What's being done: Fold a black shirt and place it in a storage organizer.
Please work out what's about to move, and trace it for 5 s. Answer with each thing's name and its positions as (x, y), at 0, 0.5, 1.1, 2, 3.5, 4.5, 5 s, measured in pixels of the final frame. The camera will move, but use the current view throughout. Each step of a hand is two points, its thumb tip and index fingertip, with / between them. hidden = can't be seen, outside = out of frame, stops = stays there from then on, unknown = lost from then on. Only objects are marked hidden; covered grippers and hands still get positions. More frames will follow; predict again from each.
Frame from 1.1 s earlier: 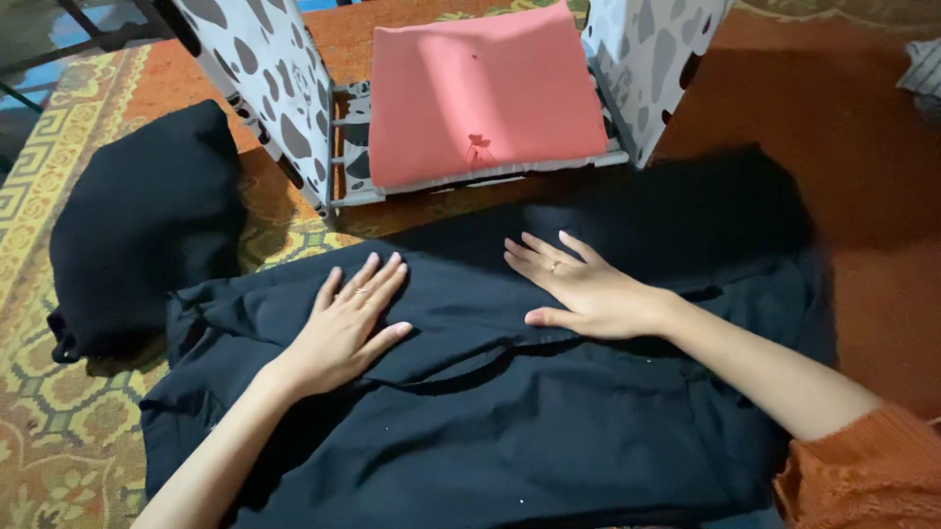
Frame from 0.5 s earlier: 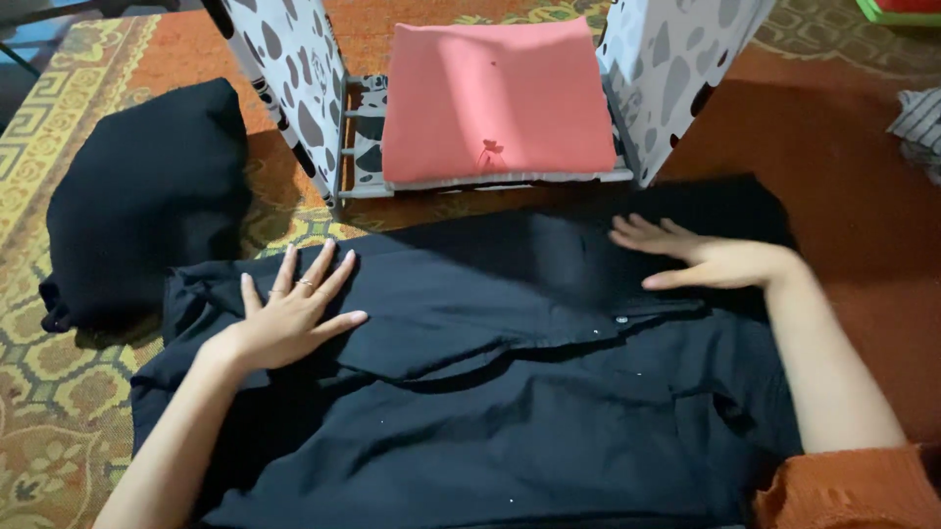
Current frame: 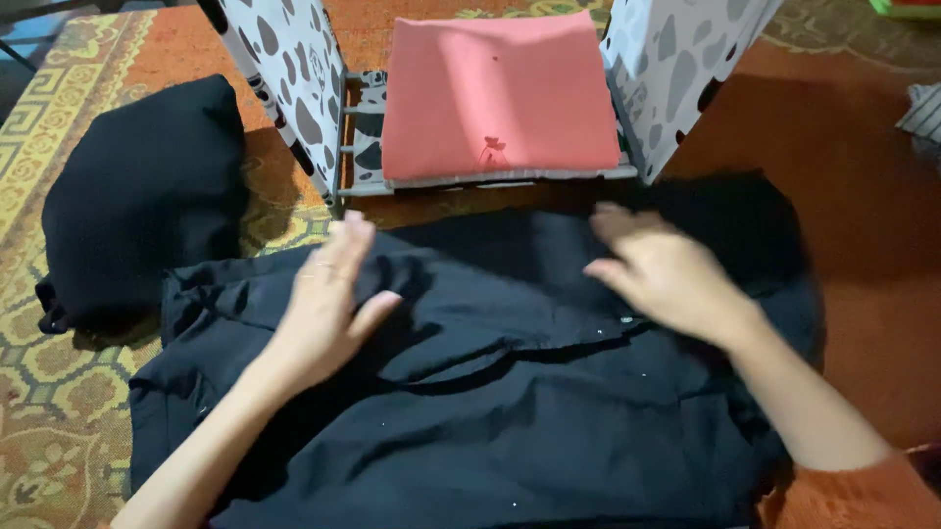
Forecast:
left hand: (389, 293)/(355, 222) (398, 322)/(386, 250) (305, 299)/(282, 235) (238, 257)/(209, 252) (371, 307)/(335, 242) (381, 304)/(365, 240) (408, 318)/(409, 253)
right hand: (594, 270)/(600, 225) (552, 321)/(526, 262) (670, 272)/(640, 215) (546, 326)/(525, 262) (529, 317)/(513, 254) (682, 213)/(695, 218) (535, 321)/(517, 258)

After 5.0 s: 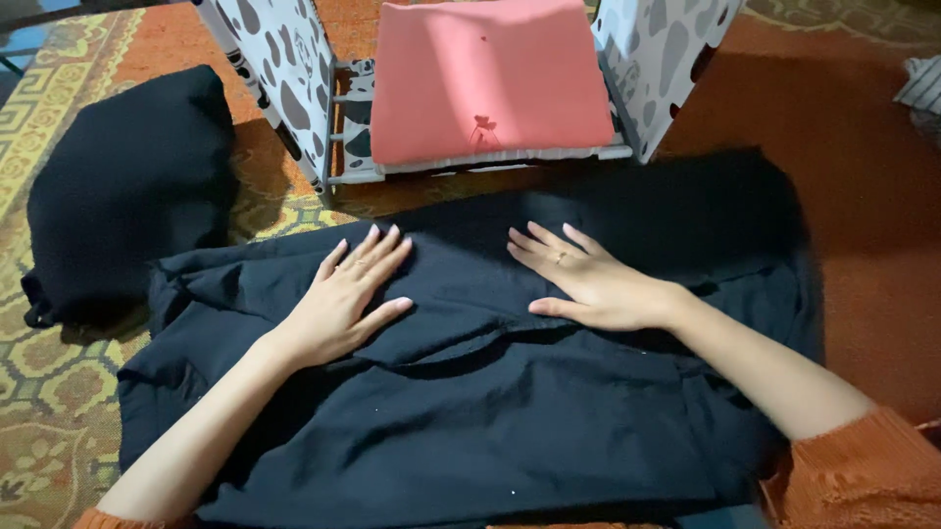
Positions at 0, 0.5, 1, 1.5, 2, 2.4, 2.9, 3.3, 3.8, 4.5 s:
black button-up shirt: (487, 348) (487, 348) (487, 348) (487, 348) (487, 348) (490, 360) (481, 359) (479, 346) (476, 330) (461, 328)
left hand: (406, 310)/(406, 244) (385, 312)/(377, 245) (326, 302)/(299, 248) (369, 308)/(370, 248) (340, 309)/(315, 240) (248, 282)/(242, 244) (199, 273)/(192, 267) (215, 223)/(201, 206) (213, 205)/(211, 182) (415, 315)/(421, 260)
right hand: (534, 310)/(515, 247) (619, 273)/(590, 216) (678, 225)/(703, 232) (536, 326)/(511, 259) (645, 276)/(611, 217) (707, 195)/(714, 160) (721, 196)/(737, 164) (730, 174)/(749, 143) (762, 166)/(797, 138) (610, 312)/(572, 263)

